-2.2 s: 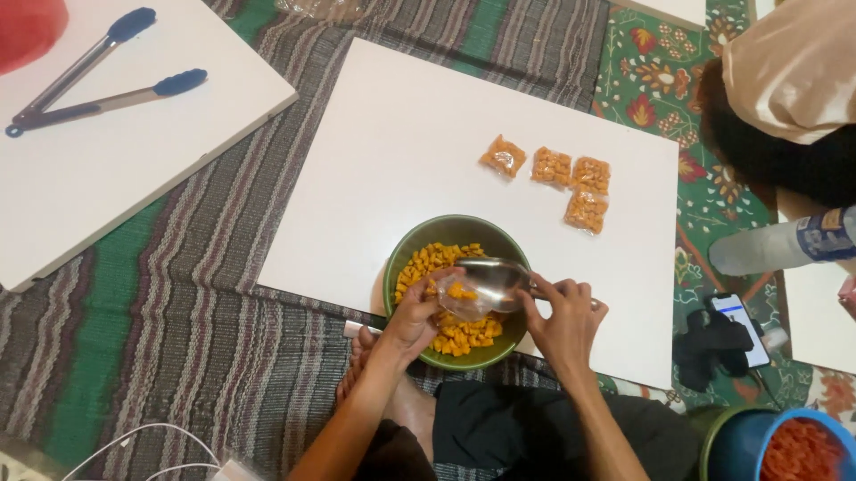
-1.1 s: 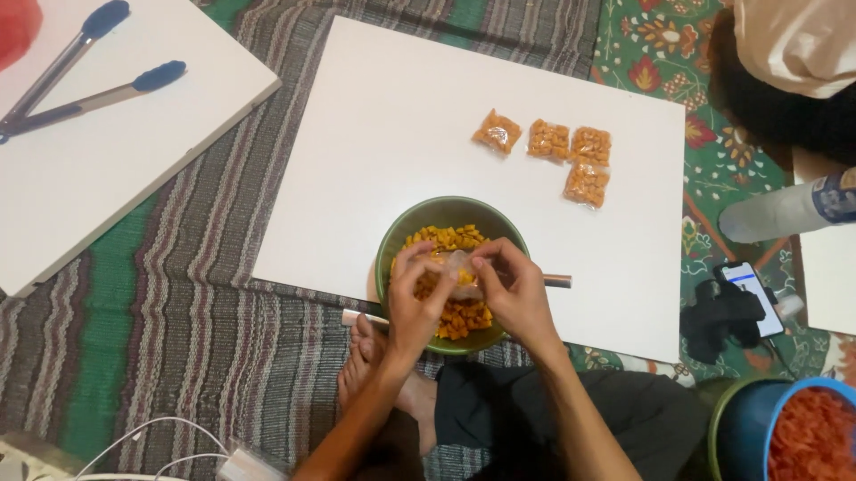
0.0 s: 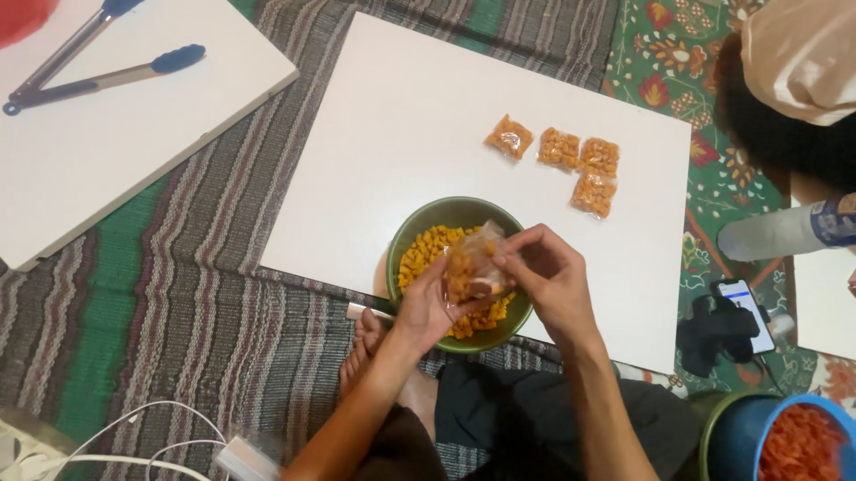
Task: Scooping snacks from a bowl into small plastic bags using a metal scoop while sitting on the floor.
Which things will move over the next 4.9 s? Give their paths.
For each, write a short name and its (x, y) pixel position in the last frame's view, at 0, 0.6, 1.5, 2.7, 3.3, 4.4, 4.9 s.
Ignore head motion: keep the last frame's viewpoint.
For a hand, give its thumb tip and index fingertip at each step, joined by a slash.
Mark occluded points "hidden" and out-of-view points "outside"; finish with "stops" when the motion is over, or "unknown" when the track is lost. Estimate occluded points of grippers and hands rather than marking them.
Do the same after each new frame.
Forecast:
small clear plastic snack bag: (473, 267) (481, 266) (484, 280) (480, 267) (490, 275) (470, 272) (471, 281)
left hand: (442, 250)/(470, 253) (457, 260)/(462, 261) (457, 257)/(463, 266) (455, 253)/(463, 256) (469, 260)/(472, 258) (491, 281)/(468, 261) (466, 265)/(471, 265)
right hand: (496, 265)/(502, 253) (491, 281)/(500, 216) (505, 282)/(497, 267) (499, 269)/(495, 252) (478, 286)/(493, 244) (475, 288)/(483, 270) (479, 274)/(482, 269)

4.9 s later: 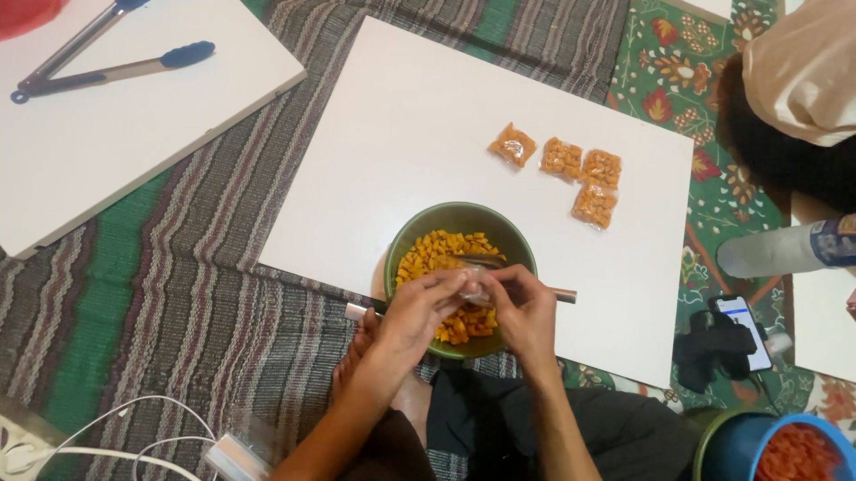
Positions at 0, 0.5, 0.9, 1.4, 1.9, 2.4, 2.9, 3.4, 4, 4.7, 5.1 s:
metal scoop: (498, 270) (498, 270) (498, 270) (498, 270) (498, 270) (498, 270) (503, 265) (491, 277) (535, 281) (560, 251) (535, 264)
small clear plastic snack bag: (471, 290) (462, 282) (466, 289) (469, 293) (477, 301) (474, 298) (415, 266) (420, 262) (424, 266) (455, 277) (452, 283)
left hand: (466, 274)/(470, 274) (470, 292)/(458, 253) (456, 279)/(466, 271) (415, 255)/(458, 249) (457, 272)/(468, 278) (452, 270)/(464, 274) (402, 265)/(405, 249) (392, 259)/(409, 246) (388, 256)/(406, 248) (451, 287)/(450, 264) (460, 286)/(466, 263)
right hand: (478, 283)/(481, 278) (466, 301)/(490, 262) (468, 276)/(474, 274) (492, 285)/(499, 278) (492, 325)/(490, 284) (494, 319)/(490, 289) (520, 277)/(527, 254) (499, 273)/(495, 260) (564, 277)/(557, 255) (588, 244)/(587, 223) (562, 265)/(551, 232)

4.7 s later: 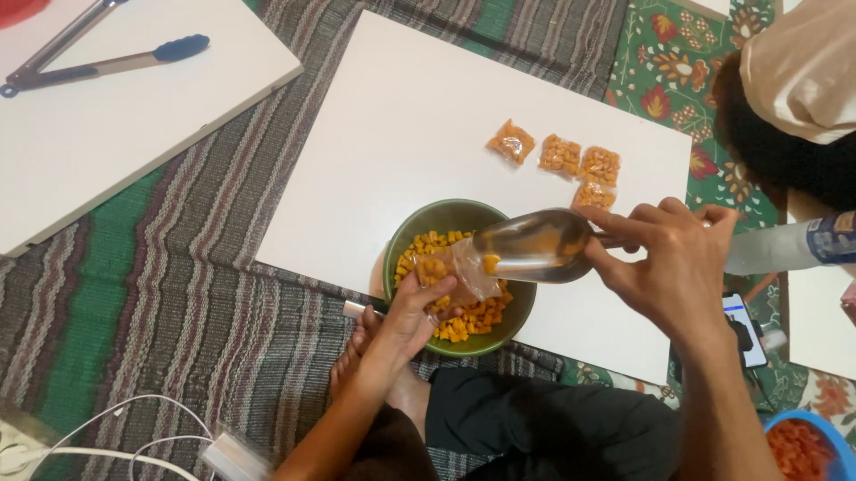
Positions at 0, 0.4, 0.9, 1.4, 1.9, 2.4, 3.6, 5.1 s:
metal scoop: (559, 244) (535, 258) (558, 263) (502, 277) (488, 268) stops
small clear plastic snack bag: (452, 273) (449, 279) (449, 282) (451, 288) (455, 301) (462, 288) (459, 294) (464, 302)
left hand: (448, 283)/(448, 259) (458, 282)/(463, 258) (446, 290)/(443, 248) (447, 289)/(446, 254) (460, 292)/(462, 259) (470, 295)/(465, 266) (429, 252)/(451, 257) (429, 253)/(451, 271)
right hand: (586, 238)/(585, 217) (560, 259)/(549, 226) (593, 271)/(582, 230) (519, 293)/(521, 266) (466, 292)/(460, 278) (479, 285)/(491, 241) (506, 286)/(514, 243) (484, 327)/(468, 286)

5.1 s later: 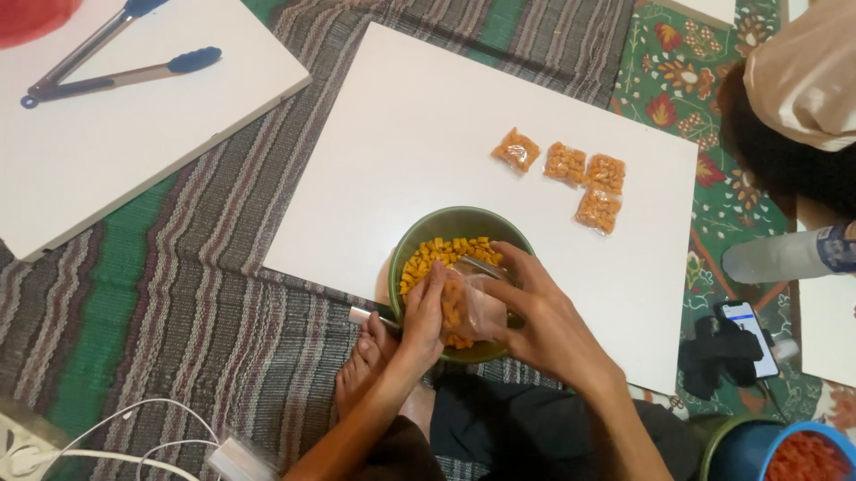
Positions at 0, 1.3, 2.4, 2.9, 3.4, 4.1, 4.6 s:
metal scoop: (492, 271) (507, 275) (566, 258) (551, 269) (557, 267) (512, 267) (512, 267)
small clear plastic snack bag: (469, 306) (419, 286) (459, 288) (468, 296) (468, 294) (471, 305) (476, 304)
left hand: (435, 257)/(457, 275) (402, 264)/(409, 253) (448, 277)/(449, 264) (467, 297)/(466, 268) (470, 299)/(463, 264) (477, 294)/(475, 274) (482, 293)/(477, 282)
right hand: (490, 332)/(474, 291) (514, 268)/(509, 255) (590, 241)/(586, 220) (572, 241)/(579, 226) (578, 264)/(581, 252) (496, 291)/(489, 274) (494, 298)/(490, 282)

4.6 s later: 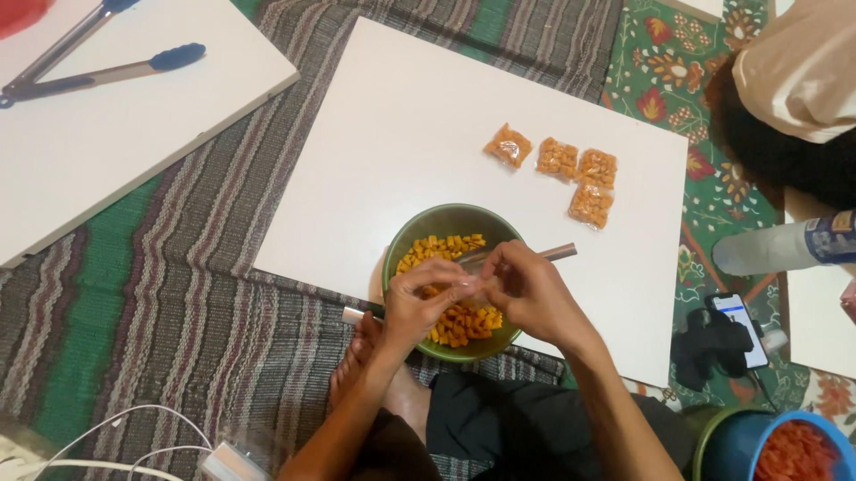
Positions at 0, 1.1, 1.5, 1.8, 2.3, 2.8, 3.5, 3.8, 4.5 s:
small clear plastic snack bag: (468, 302) (477, 280) (468, 273) (472, 292) (472, 298) stops
left hand: (474, 291)/(469, 280) (478, 292)/(475, 285) (485, 320)/(472, 280) (485, 318)/(478, 276) (467, 300)/(473, 281) (460, 287)/(474, 280) (474, 330)/(472, 288) (470, 331)/(473, 298) (475, 317)/(463, 258)
right hand: (487, 295)/(482, 280) (481, 305)/(488, 289) (479, 317)/(487, 293) (488, 317)/(490, 285) (482, 315)/(487, 285) (485, 309)/(484, 291) (490, 311)/(491, 254) (502, 290)/(498, 258) (491, 299)/(488, 265)

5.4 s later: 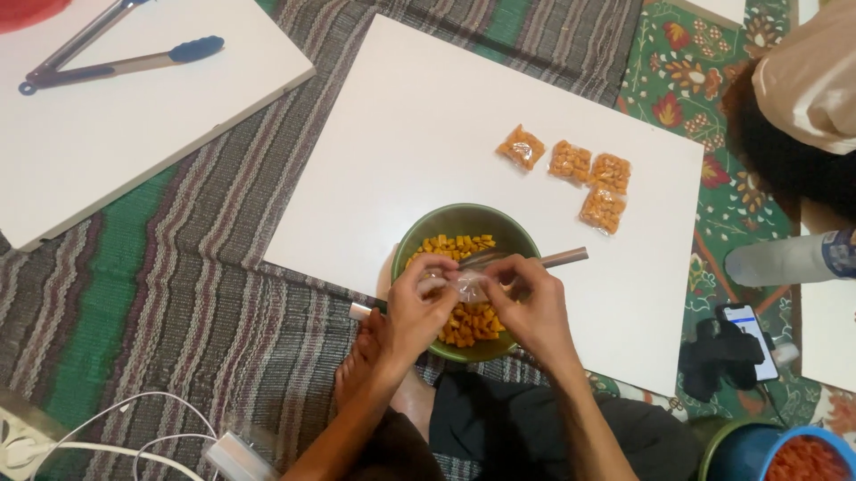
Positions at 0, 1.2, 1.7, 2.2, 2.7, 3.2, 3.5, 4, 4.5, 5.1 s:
metal scoop: (508, 265) (508, 265) (508, 265) (508, 265) (508, 265) (504, 258) (489, 258) (503, 256) (495, 282) (519, 268)
small clear plastic snack bag: (463, 299) (464, 306) (471, 270) (474, 278) (455, 276) (412, 275) (410, 274) (420, 275) (415, 268) (414, 267)
left hand: (452, 288)/(458, 265) (450, 281)/(467, 270) (431, 256)/(460, 230) (470, 294)/(463, 257) (444, 275)/(440, 258) (398, 265)/(404, 267) (396, 265)/(401, 263) (405, 266)/(410, 258) (400, 263)/(409, 254) (399, 262)/(407, 251)
right hand: (484, 287)/(487, 281) (492, 301)/(465, 289) (511, 295)/(488, 264) (522, 283)/(504, 261) (520, 270)/(511, 254) (515, 258)/(515, 240) (505, 268)/(486, 249) (514, 268)/(497, 244) (511, 295)/(494, 268) (552, 271)/(534, 245)

